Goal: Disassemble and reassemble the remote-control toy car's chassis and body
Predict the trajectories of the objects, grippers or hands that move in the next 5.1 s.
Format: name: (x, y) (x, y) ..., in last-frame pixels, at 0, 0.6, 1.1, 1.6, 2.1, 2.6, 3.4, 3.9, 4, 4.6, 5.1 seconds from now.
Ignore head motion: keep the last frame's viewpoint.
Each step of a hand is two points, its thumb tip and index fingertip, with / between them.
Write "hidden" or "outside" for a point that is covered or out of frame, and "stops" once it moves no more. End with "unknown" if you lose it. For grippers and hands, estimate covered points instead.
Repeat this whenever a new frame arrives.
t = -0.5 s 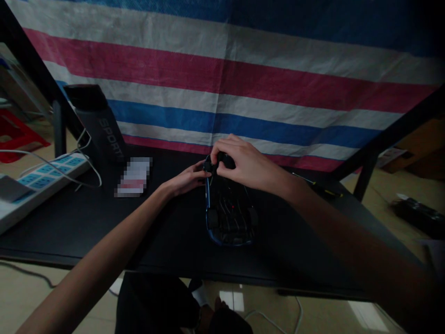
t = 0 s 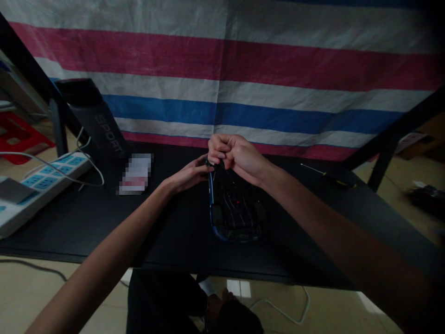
black toy car chassis: (234, 199) (234, 199) (234, 192) (236, 193) (237, 192) (235, 201) (280, 183) (276, 193) (275, 194) (274, 191) (274, 190)
blue toy car body shell: (211, 199) (210, 195) (210, 195) (212, 194) (213, 197) (211, 200) (222, 192) stops
small black-handled screwdriver: (222, 160) (263, 178) (263, 195) hidden hidden hidden hidden hidden hidden hidden hidden
left hand: (214, 171)/(216, 158) (216, 168)/(218, 157) (215, 168)/(216, 157) (216, 169)/(218, 153) (215, 169)/(218, 154) (216, 173)/(217, 153) (210, 168)/(212, 152) (208, 168)/(210, 152) (209, 168)/(210, 152) (212, 169)/(214, 151) (214, 163)/(213, 148)
right hand: (229, 168)/(230, 152) (258, 178)/(254, 173) (241, 157)/(239, 155) (207, 158)/(220, 144) (208, 148)/(219, 142) (206, 178)/(216, 148) (281, 169)/(270, 167) (280, 181)/(271, 175) stops

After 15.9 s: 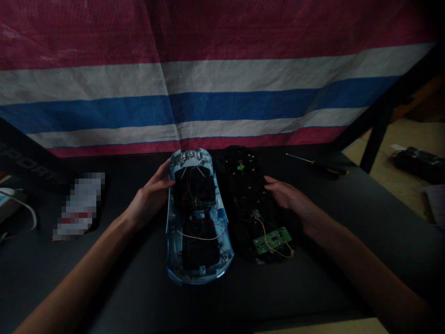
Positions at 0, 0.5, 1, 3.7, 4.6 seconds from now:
black toy car chassis: (253, 202) (253, 203) (253, 203) (277, 200) hidden
right hand: (261, 186)/(253, 176) (260, 187)/(250, 177) (260, 186)/(251, 177) (294, 189)/(268, 180) unknown

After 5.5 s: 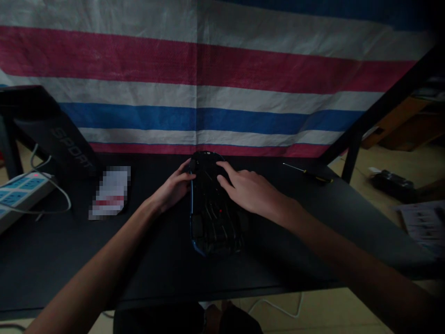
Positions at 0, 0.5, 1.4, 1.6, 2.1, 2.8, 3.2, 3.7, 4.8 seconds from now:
small black-handled screwdriver: hidden (251, 195) (251, 195) (251, 195) (251, 195) (251, 195) (248, 186) (257, 166) (242, 163)
right hand: (215, 177)/(215, 164) (234, 175)/(229, 165) (235, 193)/(234, 195) (231, 184)/(229, 186) (228, 186)/(228, 188) (239, 171)/(234, 175) (240, 178)/(240, 173) (250, 170)/(262, 159) (233, 159)/(234, 165)

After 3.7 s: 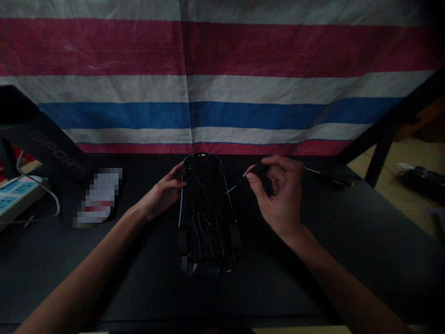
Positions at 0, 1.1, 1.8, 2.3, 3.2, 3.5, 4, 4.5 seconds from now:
small black-handled screwdriver: (254, 173) (236, 170) (237, 172) (240, 170) (239, 171) (243, 170) (241, 172) (233, 170)
right hand: (248, 177)/(263, 164) (226, 164)/(229, 170) (227, 166)/(223, 172) (230, 163)/(230, 168) (230, 169)/(225, 171) (235, 165)/(234, 168) (230, 173)/(224, 171) (228, 173)/(217, 166)

